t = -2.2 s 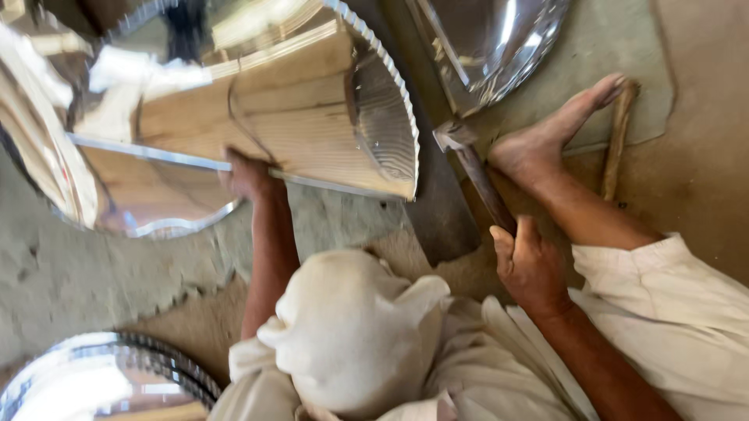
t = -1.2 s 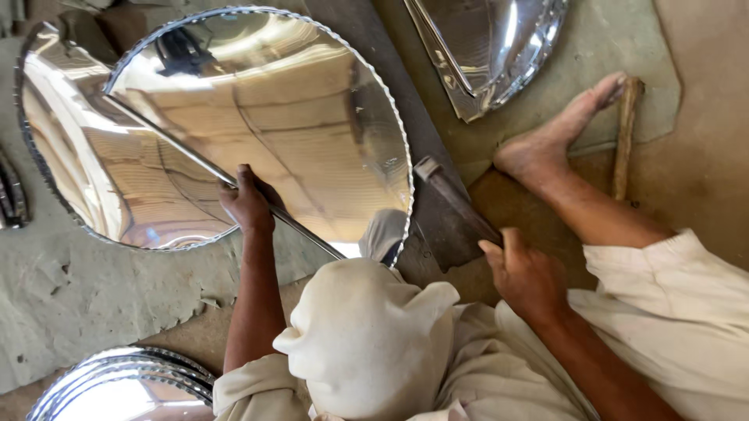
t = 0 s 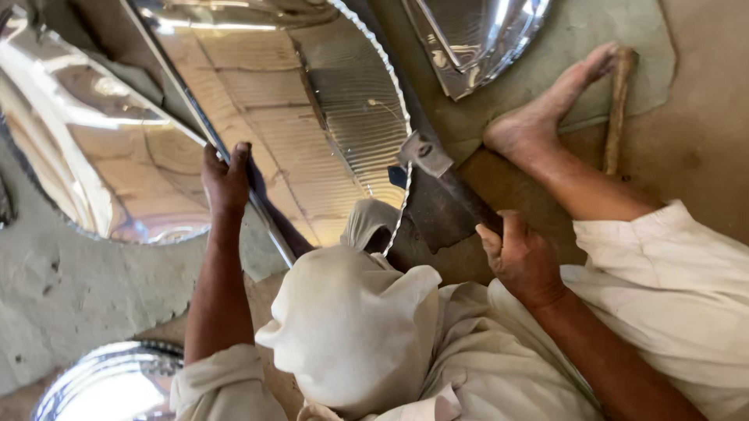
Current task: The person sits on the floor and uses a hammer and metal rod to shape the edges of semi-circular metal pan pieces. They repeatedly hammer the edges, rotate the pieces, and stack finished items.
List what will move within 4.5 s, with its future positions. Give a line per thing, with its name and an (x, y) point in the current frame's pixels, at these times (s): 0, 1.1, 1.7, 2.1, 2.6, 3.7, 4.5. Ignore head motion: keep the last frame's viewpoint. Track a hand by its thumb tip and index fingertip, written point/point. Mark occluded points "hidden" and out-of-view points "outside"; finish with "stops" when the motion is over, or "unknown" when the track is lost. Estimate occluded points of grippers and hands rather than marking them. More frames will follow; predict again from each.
hammer with dark handle: (456, 187) (440, 107) (384, 8) (419, 17) (486, 227) (478, 215) (471, 227)
semi-circular shiny metal piece: (287, 117) (314, 179) (297, 183) (303, 183) (304, 52) outside outside
semi-circular shiny metal piece: (94, 152) (94, 152) (94, 152) (94, 152) (94, 152) (93, 148) (281, 157)
left hand: (245, 144)/(233, 140) (245, 144)/(240, 128) (237, 144)/(232, 124) (238, 146)/(237, 153) (180, 49)/(195, 63) (225, 209)/(216, 211) (264, 98)/(241, 103)
right hand: (479, 222)/(501, 214) (467, 140)/(494, 139) (414, 49)/(439, 50) (444, 65)/(463, 68) (502, 273)/(517, 263) (489, 258)/(500, 251) (491, 268)/(502, 259)

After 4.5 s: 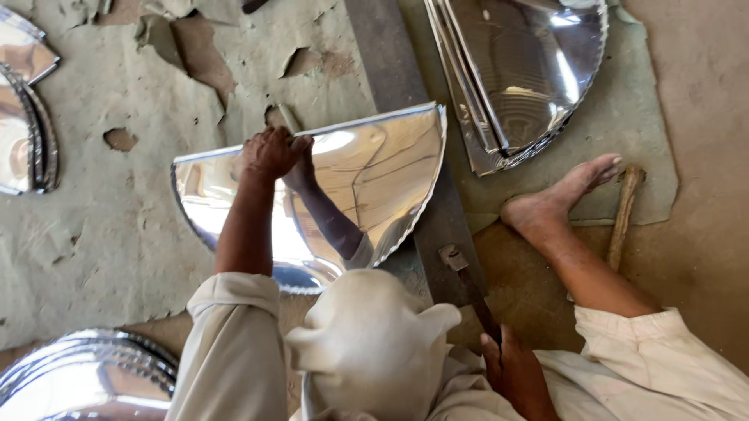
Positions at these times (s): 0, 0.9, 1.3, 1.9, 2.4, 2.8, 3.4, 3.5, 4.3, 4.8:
hammer with dark handle: (474, 295) (499, 95) (526, 91) (488, 179) (457, 171) (457, 138) (428, 94) (423, 103) (464, 126) (450, 140)
semi-circular shiny metal piece: (316, 193) (361, 223) (355, 225) (335, 230) (337, 231) (339, 233) (342, 230) (339, 228) (354, 204) (344, 189)
left hand: (313, 138)/(290, 138) (327, 181)/(314, 194) (328, 180)/(316, 193) (297, 181)/(278, 197) (300, 187)/(285, 217) (303, 186)/(285, 212) (306, 191)/(289, 221) (304, 191)/(290, 217) (299, 192)/(293, 214) (284, 184)/(278, 203)
right hand: (486, 339)/(498, 333) (517, 131)/(520, 105) (531, 137)/(541, 109) (490, 235)/(508, 198) (481, 217)/(490, 189) (468, 187)/(474, 161) (444, 141)/(445, 115) (443, 140)/(445, 112) (472, 175)/(480, 149) (472, 197)/(506, 165)

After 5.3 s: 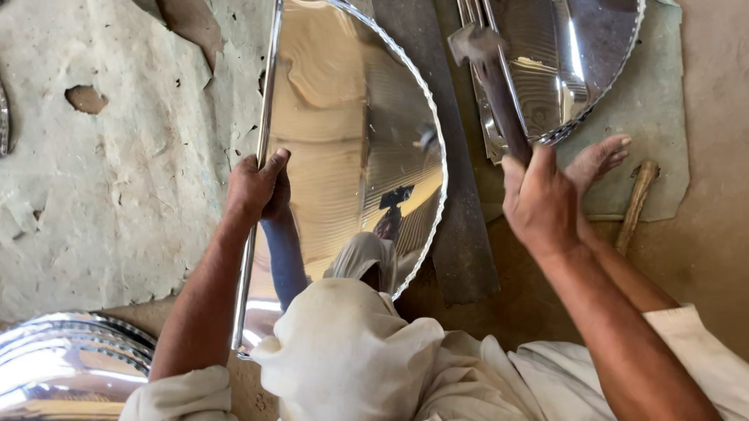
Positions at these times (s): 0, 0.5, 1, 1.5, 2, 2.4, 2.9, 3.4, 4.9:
hammer with dark handle: (499, 96) (476, 136) (475, 181) (527, 140) (489, 143) (481, 137) (500, 171) (514, 178) (470, 273)
semi-circular shiny metal piece: (345, 158) (344, 156) (348, 154) (335, 136) (335, 133) (319, 125) (316, 120) (305, 117) (287, 88)
left hand: (281, 151)/(268, 176) (285, 154)/(270, 172) (285, 158)/(279, 178) (268, 161)/(270, 180) (274, 156)/(279, 172) (273, 150)/(278, 166) (268, 149)/(280, 161) (261, 156)/(275, 163) (243, 142)/(260, 140)
right hand: (499, 154)/(521, 147) (495, 192)/(518, 192) (499, 223)/(522, 217) (513, 208)/(528, 201) (494, 184)/(516, 180) (495, 187)/(519, 190) (503, 207)/(525, 205) (508, 231)/(527, 230) (484, 330)/(505, 324)

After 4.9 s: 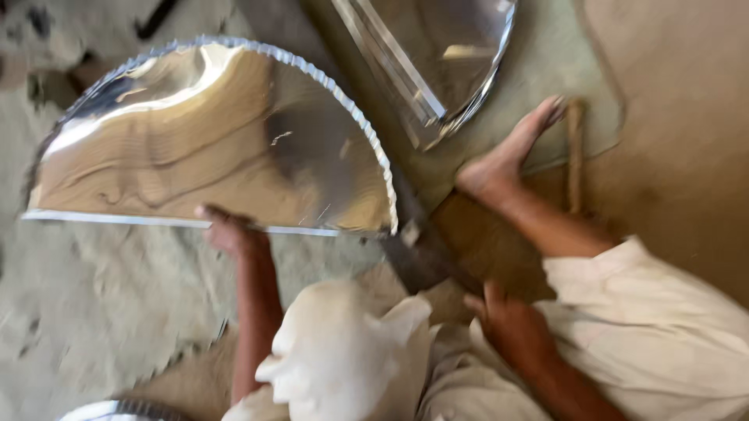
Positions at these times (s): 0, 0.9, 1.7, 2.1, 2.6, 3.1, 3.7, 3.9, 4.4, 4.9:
semi-circular shiny metal piece: (217, 146) outside stops
bunch of semi-circular metal pieces: hidden outside outside outside outside outside outside outside outside (68, 228)
left hand: (192, 206)/(212, 199) (274, 205)/(262, 190) (224, 417)/(220, 411) outside outside (145, 408)/(129, 419) (88, 337)/(73, 356) (99, 337)/(84, 357) (112, 335)/(95, 356) (101, 345)/(87, 357)
right hand: (470, 310)/(490, 297) (456, 300)/(473, 292) (495, 68)/(513, 61) (471, 73)/(500, 57) (310, 222)/(396, 146) (285, 272)/(254, 234) (89, 197)/(122, 197) outside/(51, 203) outside/(13, 214) (187, 220)/(201, 217)

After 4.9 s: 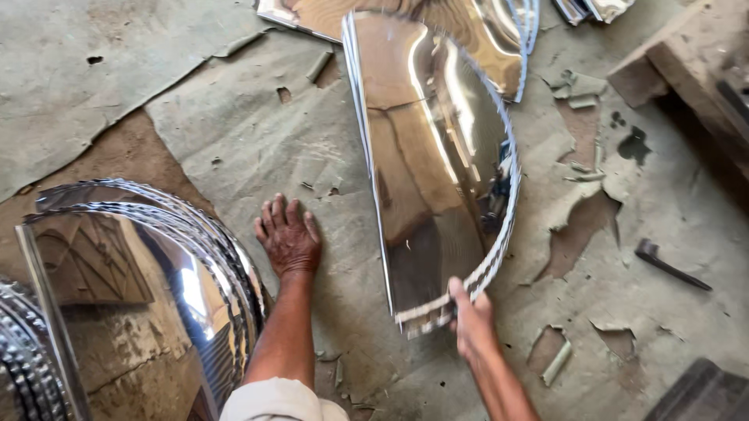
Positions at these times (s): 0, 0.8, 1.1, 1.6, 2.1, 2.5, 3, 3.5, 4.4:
bunch of semi-circular metal pieces: (431, 170) (468, 297) stops
bunch of semi-circular metal pieces: (468, 29) (468, 29) (468, 29) (402, 44) (396, 75) (427, 233) (512, 396) stops
semi-circular shiny metal piece: hidden hidden hidden hidden hidden hidden (404, 294) (420, 287) (414, 297)
left hand: (309, 215)/(293, 200) (315, 216)/(282, 201) (315, 226)/(281, 211) (318, 234)/(285, 218) (315, 223)/(281, 207) (294, 204)/(275, 186) (342, 308)/(323, 291) (359, 339)/(342, 328) (363, 311)/(361, 292)
right hand: (455, 285)/(458, 294) (497, 179)/(519, 171) (508, 50)/(572, 45) (501, 56)/(503, 67) (459, 106)/(460, 116) (459, 320)/(464, 327) outside outside outside

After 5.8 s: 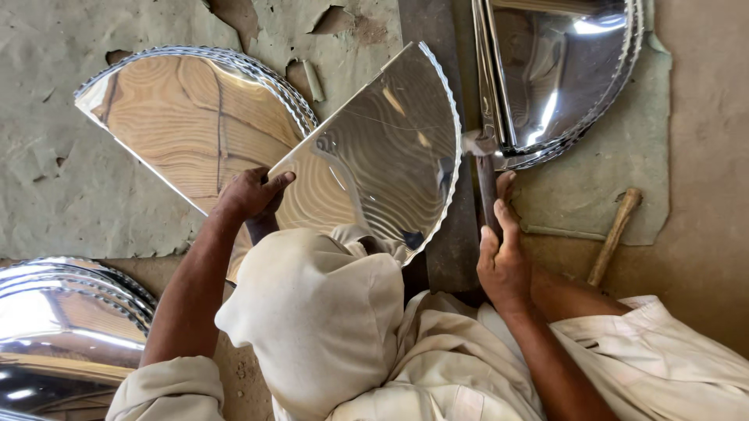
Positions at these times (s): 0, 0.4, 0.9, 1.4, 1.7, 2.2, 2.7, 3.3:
hammer with dark handle: (487, 181) (448, 79) (493, 49) (464, 74) (475, 83) (489, 120) (483, 169) (464, 225)
semi-circular shiny metal piece: (369, 164) (362, 175) (365, 116) (363, 114) (365, 112) (360, 99) (353, 81) (351, 83)
left hand: (292, 175)/(270, 185) (289, 185)/(267, 202) (324, 171)/(321, 170) (326, 163)/(321, 157) (329, 166)/(327, 167) (337, 152)/(333, 145) (347, 140)/(334, 128) (351, 132)/(341, 132)
right hand: (484, 224)/(495, 196) (459, 120)/(463, 92) (500, 103)/(516, 65) (474, 115)/(482, 84) (483, 131)/(490, 104) (498, 167)/(507, 141) (496, 216)/(504, 192) (480, 262)/(487, 240)

